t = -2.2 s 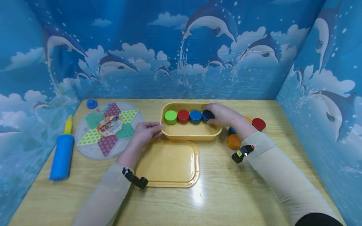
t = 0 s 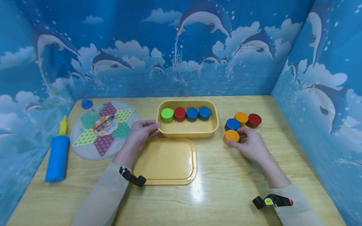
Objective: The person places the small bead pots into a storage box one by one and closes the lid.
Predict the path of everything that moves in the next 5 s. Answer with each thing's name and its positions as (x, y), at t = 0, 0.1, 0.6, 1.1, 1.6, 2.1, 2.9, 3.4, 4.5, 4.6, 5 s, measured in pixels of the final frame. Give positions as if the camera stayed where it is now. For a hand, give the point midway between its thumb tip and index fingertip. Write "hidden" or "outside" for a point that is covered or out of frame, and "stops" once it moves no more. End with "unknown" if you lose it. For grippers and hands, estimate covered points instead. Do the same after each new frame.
orange bead pot: (231, 137) (231, 137) (232, 138) (227, 132) (214, 121) (200, 117) (180, 119) (171, 123) (166, 127) stops
right hand: (231, 136) (231, 137) (230, 138) (225, 132) (212, 122) (198, 118) (177, 120) (169, 123) (166, 126) (167, 126) (176, 122)

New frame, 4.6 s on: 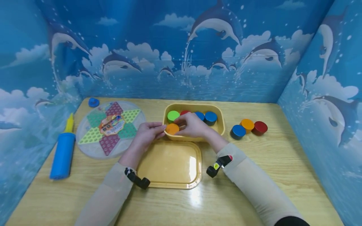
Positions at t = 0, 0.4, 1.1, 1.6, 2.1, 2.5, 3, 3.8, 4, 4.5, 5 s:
red bead pot: (260, 128) (260, 128) (260, 128) (260, 128) (260, 128) (260, 128) (261, 127) (258, 120) (250, 119) (226, 121) (207, 121)
right hand: (173, 128) (183, 125) (207, 123) (227, 121) (249, 120) (259, 122) (258, 125) (255, 118) (248, 118) (224, 120) (203, 121)

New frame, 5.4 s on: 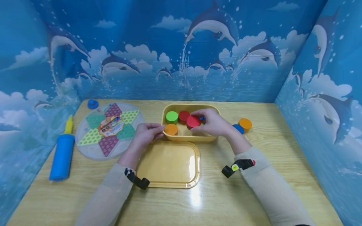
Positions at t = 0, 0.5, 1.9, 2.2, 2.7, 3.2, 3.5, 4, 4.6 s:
red bead pot: (193, 122) (187, 126) (184, 130) stops
right hand: (190, 123) (184, 126) (185, 128) (191, 124) (212, 122) (234, 121) (243, 121) stops

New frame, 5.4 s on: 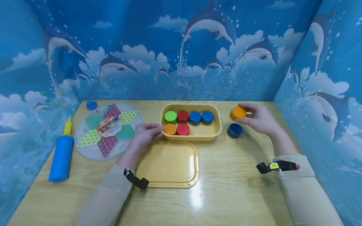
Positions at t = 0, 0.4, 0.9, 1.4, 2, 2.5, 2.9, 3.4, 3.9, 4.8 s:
orange bead pot: (238, 114) (223, 114) (208, 118) (201, 123) (197, 128) stops
right hand: (237, 112) (221, 112) (206, 118) (199, 123) (196, 128) (196, 129) (197, 129) (201, 126) (217, 120) (235, 128)

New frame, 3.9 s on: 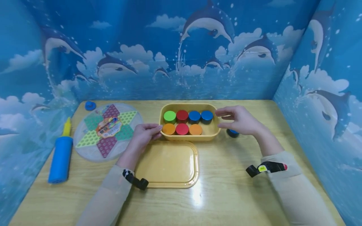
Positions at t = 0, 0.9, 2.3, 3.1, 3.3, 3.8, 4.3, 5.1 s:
blue bead pot: (232, 132) (234, 129) (226, 117) (208, 122) (207, 125) (208, 127) stops
right hand: (216, 119) (235, 127) (225, 116) (208, 123) (207, 125) stops

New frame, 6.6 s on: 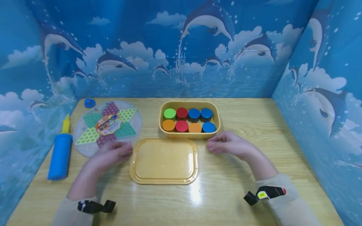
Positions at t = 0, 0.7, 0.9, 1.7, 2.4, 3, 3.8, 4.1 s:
yellow storage box lid: (164, 161) (164, 161) (164, 161) (164, 161) (165, 144) (183, 112) (191, 101) (191, 104)
left hand: (130, 145) (128, 148) (129, 149) (133, 149) (126, 134) (142, 104) (145, 104) (146, 105)
right hand: (208, 144) (200, 150) (199, 150) (193, 153) (204, 136) (219, 106) (230, 92) (231, 95)

